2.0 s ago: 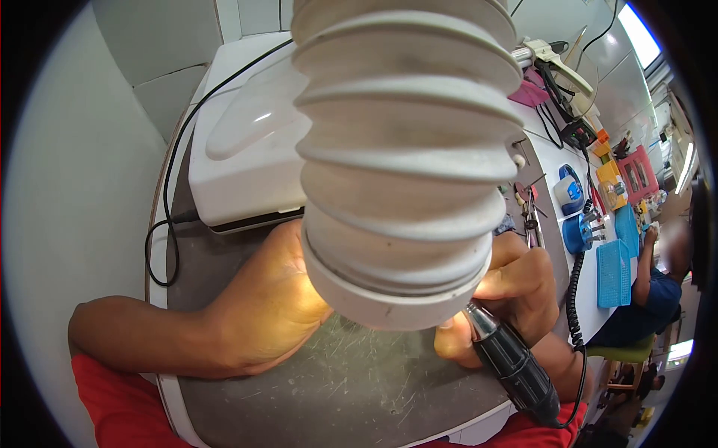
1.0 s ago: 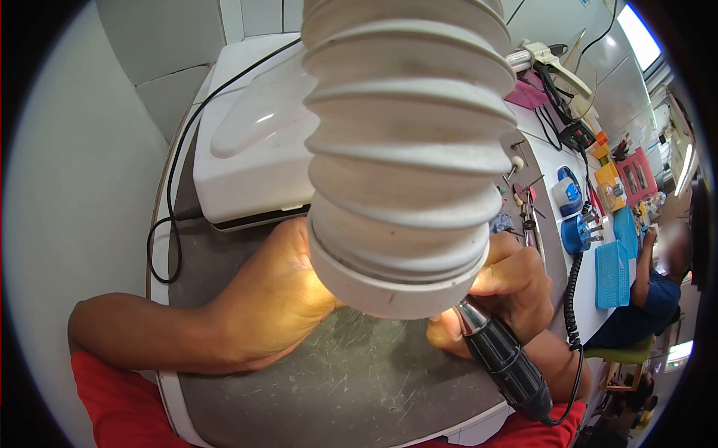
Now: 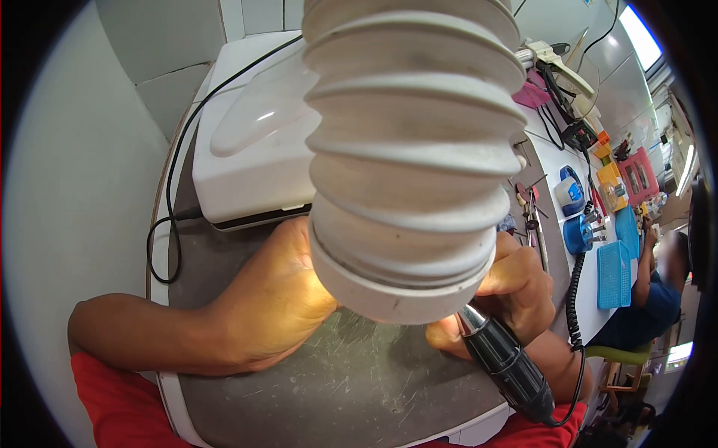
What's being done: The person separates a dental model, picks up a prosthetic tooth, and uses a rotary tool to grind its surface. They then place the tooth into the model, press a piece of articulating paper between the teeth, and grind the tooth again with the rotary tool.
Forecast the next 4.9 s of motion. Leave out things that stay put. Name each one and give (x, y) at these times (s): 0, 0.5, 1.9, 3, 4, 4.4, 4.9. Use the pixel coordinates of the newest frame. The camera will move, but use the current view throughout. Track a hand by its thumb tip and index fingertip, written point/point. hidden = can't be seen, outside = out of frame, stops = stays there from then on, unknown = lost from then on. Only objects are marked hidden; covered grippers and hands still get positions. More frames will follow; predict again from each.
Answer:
right hand: (407, 324)/(462, 272) (412, 323)/(465, 273) (418, 303)/(463, 275) (432, 314)/(478, 280) (426, 319)/(469, 286) stops

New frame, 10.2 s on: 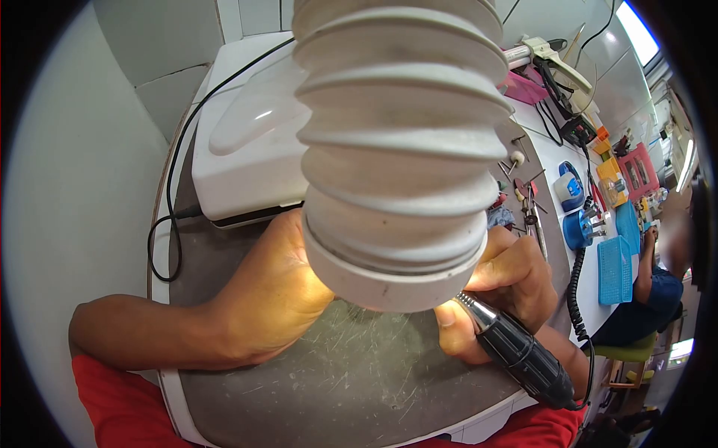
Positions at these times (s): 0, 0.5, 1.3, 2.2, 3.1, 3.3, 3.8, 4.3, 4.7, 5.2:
left hand: (388, 264)/(403, 236) (382, 271)/(397, 236) (395, 267)/(406, 240) (393, 279)/(401, 239) (384, 274)/(396, 234) (389, 271)/(395, 227) (386, 278)/(396, 235) stops

